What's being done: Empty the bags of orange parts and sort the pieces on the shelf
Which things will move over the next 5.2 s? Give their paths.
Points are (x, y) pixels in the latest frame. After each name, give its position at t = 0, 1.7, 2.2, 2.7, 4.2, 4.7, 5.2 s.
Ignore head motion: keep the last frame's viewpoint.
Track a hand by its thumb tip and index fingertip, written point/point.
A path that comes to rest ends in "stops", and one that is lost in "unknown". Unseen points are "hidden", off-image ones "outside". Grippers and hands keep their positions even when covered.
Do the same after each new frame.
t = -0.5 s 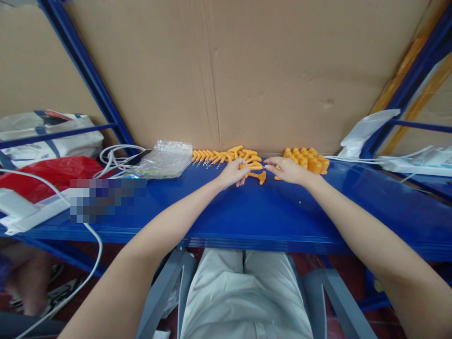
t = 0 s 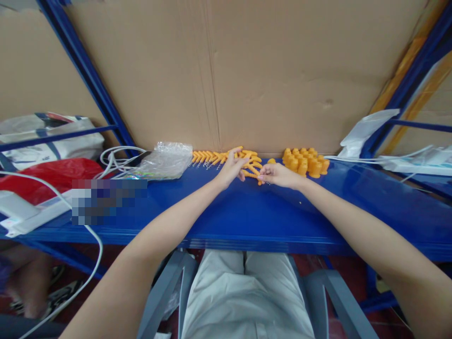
orange T-shaped handle piece: hidden hidden (266, 179) (268, 179) (259, 166) (257, 167) (251, 166)
left hand: (248, 156)/(243, 150) (243, 159)/(239, 157) (257, 156)/(255, 156) (249, 175)/(248, 178) (252, 169)/(254, 157) (251, 170)/(251, 163) (251, 171)/(250, 170)
right hand: (253, 177)/(260, 179) (265, 176)/(261, 176) (272, 174)/(259, 176) (272, 176)/(262, 178) (262, 166)/(262, 164) stops

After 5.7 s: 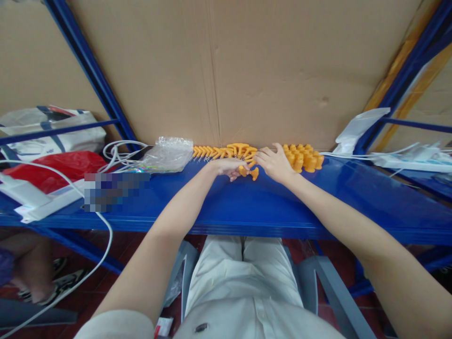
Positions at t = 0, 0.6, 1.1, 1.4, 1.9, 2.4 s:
orange T-shaped handle piece: (245, 169) (254, 163) (253, 165) (251, 165) (248, 168) (245, 167)
left hand: (250, 170)/(246, 175) (251, 168)/(251, 165) (250, 170)/(249, 168) stops

